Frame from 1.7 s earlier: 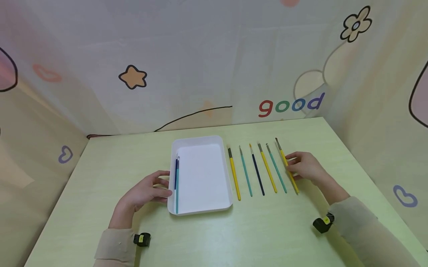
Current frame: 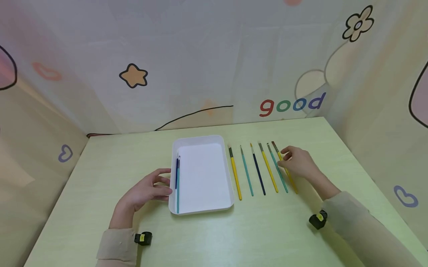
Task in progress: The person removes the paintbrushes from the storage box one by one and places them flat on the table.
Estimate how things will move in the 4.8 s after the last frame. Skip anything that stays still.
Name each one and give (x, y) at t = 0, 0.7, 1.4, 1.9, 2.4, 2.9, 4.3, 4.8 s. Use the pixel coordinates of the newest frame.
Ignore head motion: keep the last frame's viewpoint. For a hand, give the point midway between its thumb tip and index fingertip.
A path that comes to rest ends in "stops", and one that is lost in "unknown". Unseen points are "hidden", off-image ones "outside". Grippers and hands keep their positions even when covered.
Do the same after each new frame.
teal paintbrush: (179, 185) (179, 185) (179, 185) (179, 185) (179, 185) (177, 185) (182, 185) (195, 181)
right hand: (277, 157) (245, 155) (207, 169) (196, 173) (190, 173) (186, 174) (185, 177) (197, 173)

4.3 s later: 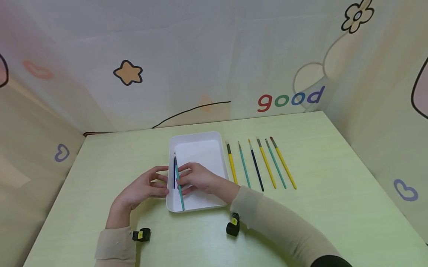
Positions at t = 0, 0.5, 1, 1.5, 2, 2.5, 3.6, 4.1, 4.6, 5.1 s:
teal paintbrush: (179, 182) (192, 178) (209, 173) (227, 168) (243, 164) (262, 161) (288, 160) (292, 160) stops
right hand: (182, 174) (194, 170) (209, 164) (226, 159) (242, 156) (259, 152) (284, 152) (287, 154) stops

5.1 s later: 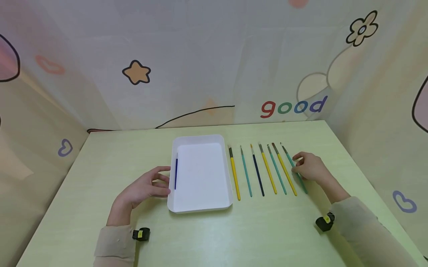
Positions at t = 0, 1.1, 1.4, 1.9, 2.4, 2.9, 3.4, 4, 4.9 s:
right hand: (289, 162) (275, 156) (264, 156) (248, 156) (229, 162) (213, 168) (200, 169) (189, 169) (186, 169)

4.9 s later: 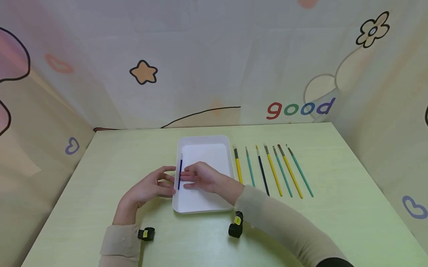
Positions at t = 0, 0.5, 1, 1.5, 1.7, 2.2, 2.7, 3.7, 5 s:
short dark blue paintbrush: (180, 172) (179, 172) (178, 170) (178, 171) (179, 171) (183, 171) (192, 170) (216, 168) (262, 161)
right hand: (191, 170) (184, 171) (183, 171) (183, 171) (183, 171) (187, 172) (196, 171) (219, 169) (263, 161)

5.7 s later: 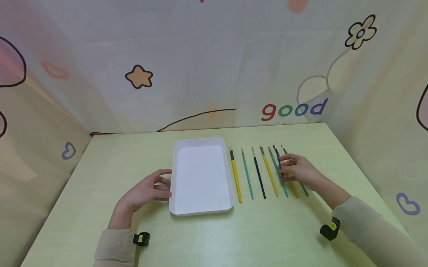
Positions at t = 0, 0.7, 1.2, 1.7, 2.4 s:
short dark blue paintbrush: (280, 162) (294, 164) (301, 164) (302, 166) (304, 167)
right hand: (276, 162) (289, 162) (297, 163) (299, 166) (300, 165)

